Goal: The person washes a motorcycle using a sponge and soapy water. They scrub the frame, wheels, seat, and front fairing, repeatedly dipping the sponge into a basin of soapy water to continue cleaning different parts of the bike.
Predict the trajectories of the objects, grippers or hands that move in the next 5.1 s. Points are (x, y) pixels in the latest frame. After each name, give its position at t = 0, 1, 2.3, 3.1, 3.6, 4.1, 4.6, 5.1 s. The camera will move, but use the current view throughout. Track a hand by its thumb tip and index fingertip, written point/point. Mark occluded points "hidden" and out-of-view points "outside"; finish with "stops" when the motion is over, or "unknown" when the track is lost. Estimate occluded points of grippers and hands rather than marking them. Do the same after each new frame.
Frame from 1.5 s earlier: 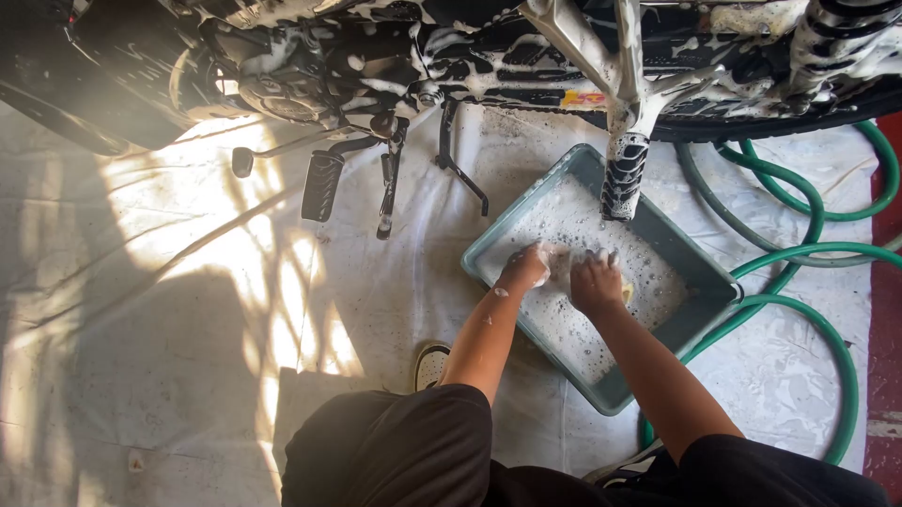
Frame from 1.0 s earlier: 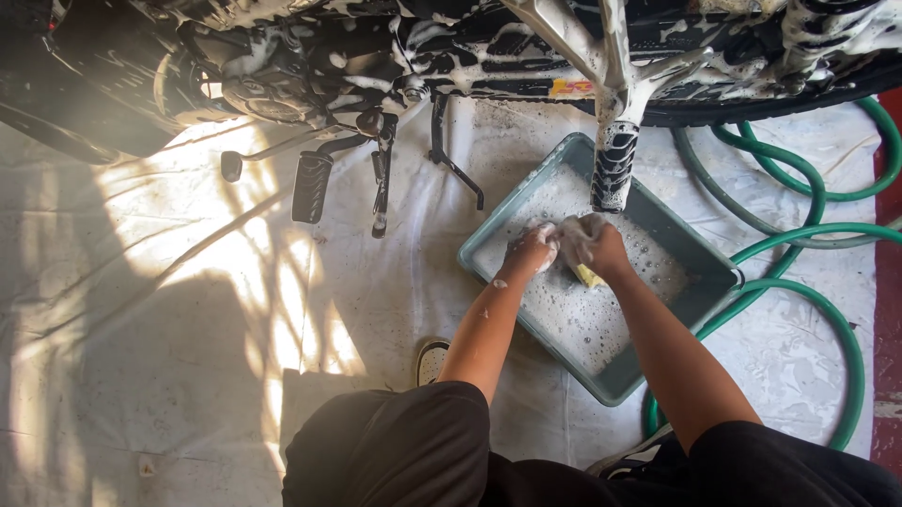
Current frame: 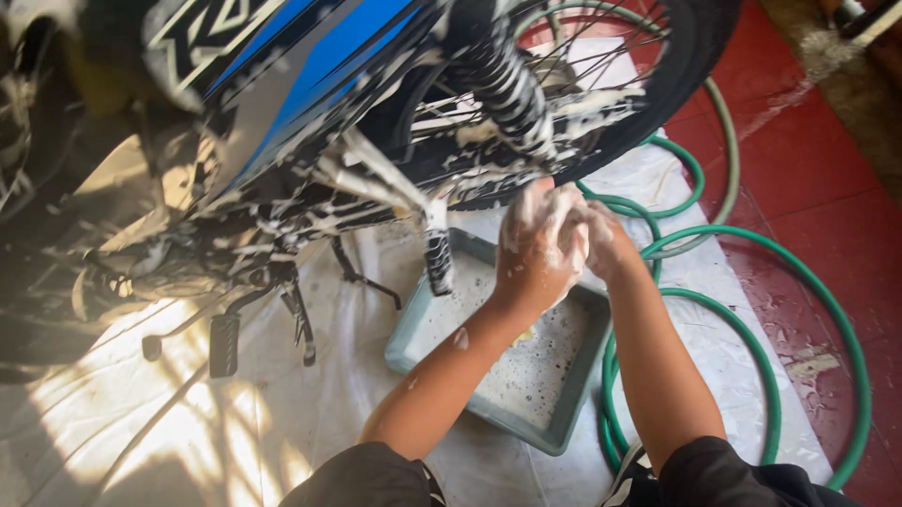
beige wash cloth: (571, 225) outside outside outside outside outside (544, 20) (544, 20)
left hand: (576, 225)/(576, 196) outside outside outside outside outside outside outside
right hand: (565, 227)/(559, 221) outside outside outside outside outside (543, 4)/(535, 18) (535, 22)/(528, 35)

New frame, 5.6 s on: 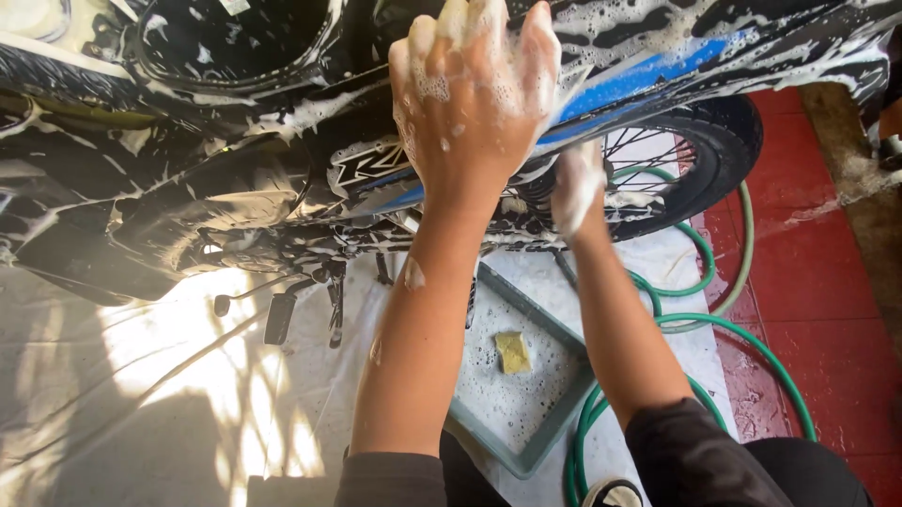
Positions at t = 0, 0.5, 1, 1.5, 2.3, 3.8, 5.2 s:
beige wash cloth: (575, 162) (574, 166) (573, 131) (569, 136) (620, 136) (556, 261) (456, 217)
folding passenger footpeg: (476, 289) (476, 289) (476, 289) (494, 288) (516, 287) (491, 295) (463, 330)
left hand: (534, 12)/outside (534, 14)/(499, 15) (513, 59)/outside (489, 245)/(470, 196) (504, 250)/(503, 241) (453, 222)/(466, 218) (434, 231)/(457, 208)
right hand: (574, 166)/(559, 128) (562, 152)/(555, 131) (561, 131)/(546, 113) (554, 134)/(547, 124) (607, 136)/(600, 131) (569, 258)/(563, 256) (464, 234)/(463, 226)

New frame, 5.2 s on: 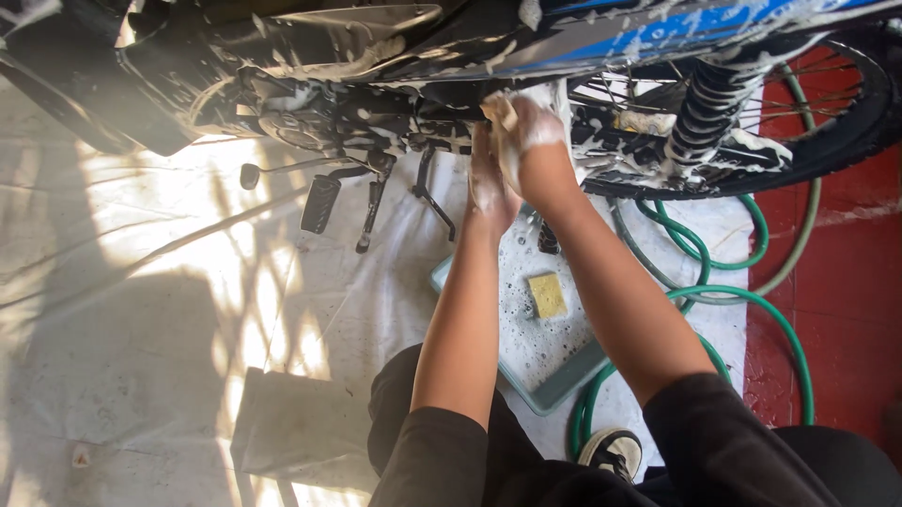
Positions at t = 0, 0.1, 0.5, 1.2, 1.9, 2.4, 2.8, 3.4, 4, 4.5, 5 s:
beige wash cloth: (505, 124) (518, 133) (533, 113) (505, 98) (569, 76) (567, 78) (588, 83) (592, 96) (579, 76) (656, 72) (507, 271)
folding passenger footpeg: (548, 237) (548, 237) (548, 237) (548, 237) (548, 237) (548, 237) (548, 237) (548, 237) (548, 237) (593, 106) (590, 45)
left hand: (484, 127)/(515, 110) (475, 127)/(515, 111) (487, 122)/(511, 117) (466, 118)/(494, 102) (513, 106)/(508, 94) (522, 95)/(528, 83) (531, 93)/(539, 89) (519, 99)/(523, 99) (519, 90)/(526, 94) (476, 105)/(478, 71) (537, 105)/(502, 79)
right hand: (509, 145)/(507, 137) (506, 129)/(509, 117) (521, 167)/(514, 121) (496, 143)/(489, 105) (595, 72)/(579, 45) (563, 90)/(580, 66) (612, 80)/(600, 66) (605, 114)/(618, 74) (574, 82)/(579, 109) (659, 93)/(640, 71) (510, 269)/(502, 252)

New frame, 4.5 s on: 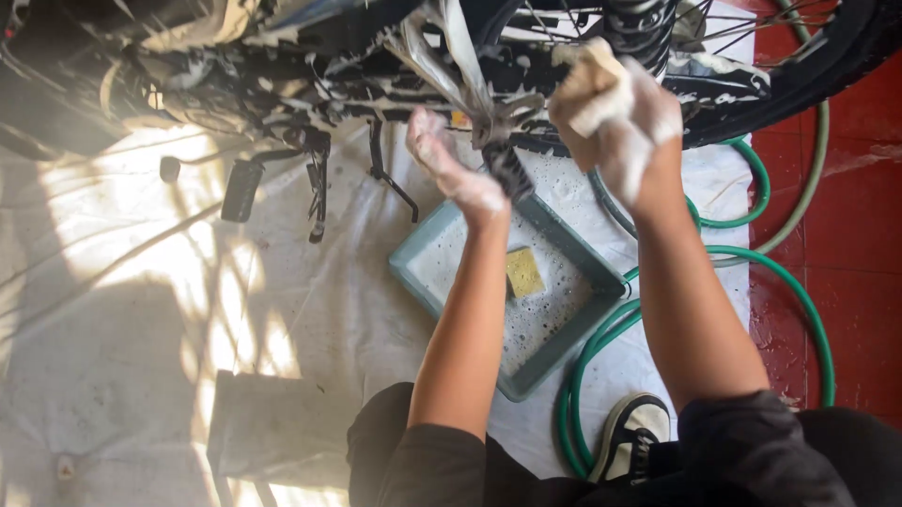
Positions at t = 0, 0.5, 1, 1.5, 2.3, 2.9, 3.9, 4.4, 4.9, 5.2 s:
yellow sponge: (523, 272) (523, 272) (519, 241) (529, 275) (610, 307) hidden hidden hidden hidden hidden
beige wash cloth: (592, 87) (513, 282) (496, 265) hidden hidden hidden hidden hidden (492, 342) (492, 342)
folding passenger footpeg: (507, 169) (487, 102) (513, 133) (513, 133) (513, 133) (513, 133) hidden hidden hidden hidden
left hand: (426, 150)/(425, 111) (489, 134)/(447, 117) (489, 278)/(481, 262) (494, 254)/(487, 251) (526, 245)/(527, 240) outside unknown
right hand: (600, 108)/(576, 89) (514, 280)/(503, 265) (526, 285)/(508, 251) (514, 266)/(519, 261) (539, 259)/(542, 256) (837, 165)/(779, 147) unknown

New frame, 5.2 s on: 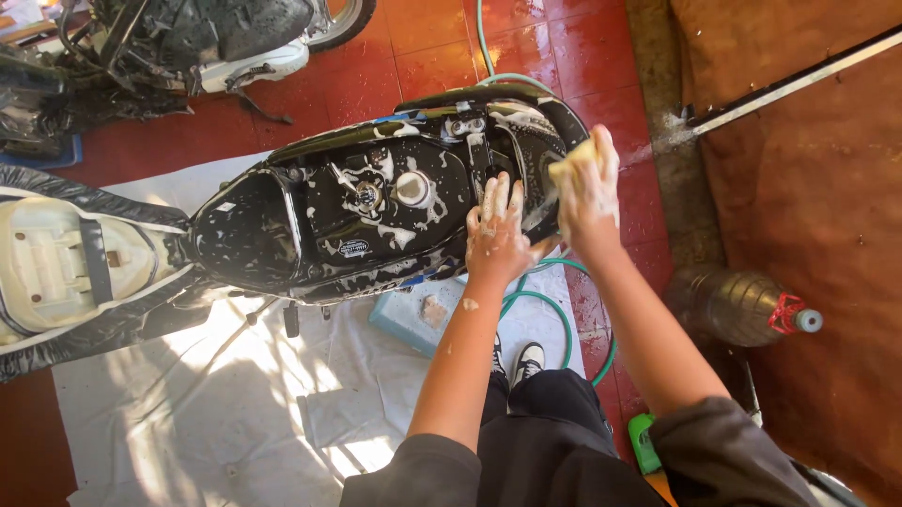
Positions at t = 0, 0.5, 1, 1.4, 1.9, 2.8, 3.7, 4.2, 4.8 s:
yellow sponge: (575, 163) (549, 136) (436, 137) (516, 142) (518, 170) (331, 304) (196, 295) outside outside
black hinged motorcycle seat: (63, 265) (63, 265) (63, 265) (63, 265) (63, 265) (63, 265) (63, 265) outside outside
left hand: (560, 240)/(519, 183) (557, 257)/(514, 198) (533, 260)/(486, 214) (502, 244)/(460, 215) (490, 236)/(462, 214) (142, 347)/(128, 347) (106, 342)/(123, 322) (48, 273)/(27, 271) (47, 245)/(62, 239)
right hand: (560, 168)/(561, 164) (534, 154)/(537, 147) (432, 154)/(412, 134) (506, 165)/(494, 159) (515, 187)/(500, 183) (315, 281)/(315, 272) (155, 268)/(156, 265) outside outside

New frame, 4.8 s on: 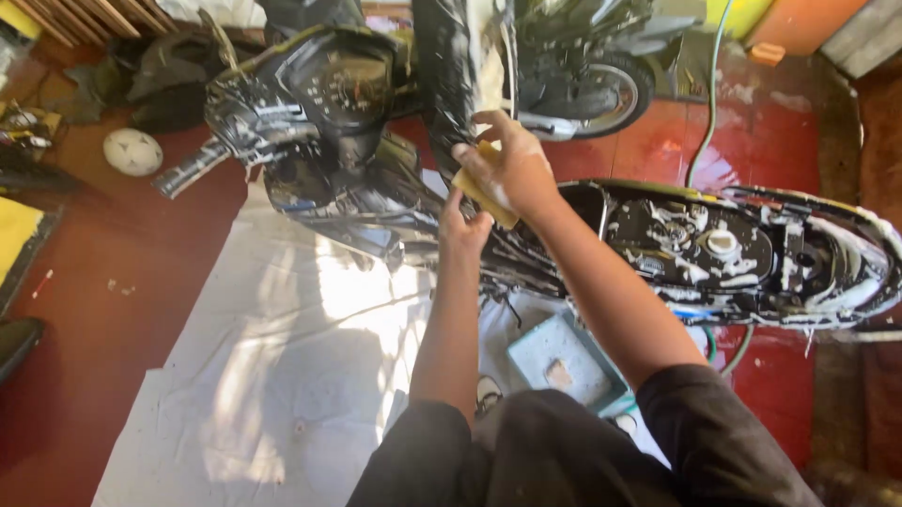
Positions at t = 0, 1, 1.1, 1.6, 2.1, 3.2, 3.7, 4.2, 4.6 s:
yellow sponge: (485, 187) (678, 349) (660, 360) (615, 399) (585, 427) (512, 384) (544, 371) (608, 325) (654, 285)
black hinged motorcycle seat: (465, 77) (672, 260) (659, 266) (649, 269) stops
left hand: (459, 187)/(464, 188) (574, 295)/(567, 298) (566, 299)/(560, 301) (548, 335)/(546, 341) (549, 384)/(540, 384) (505, 394)/(503, 396) (533, 376)/(539, 355) (592, 334)/(604, 326) (596, 291)/(597, 268)
right hand: (465, 155)/(481, 127) (696, 322)/(682, 333) (684, 329)/(673, 339) (622, 388)/(631, 385) (586, 419)/(595, 423) (516, 394)/(518, 388) (548, 371)/(551, 374) (612, 326)/(606, 324) (639, 300)/(655, 280)

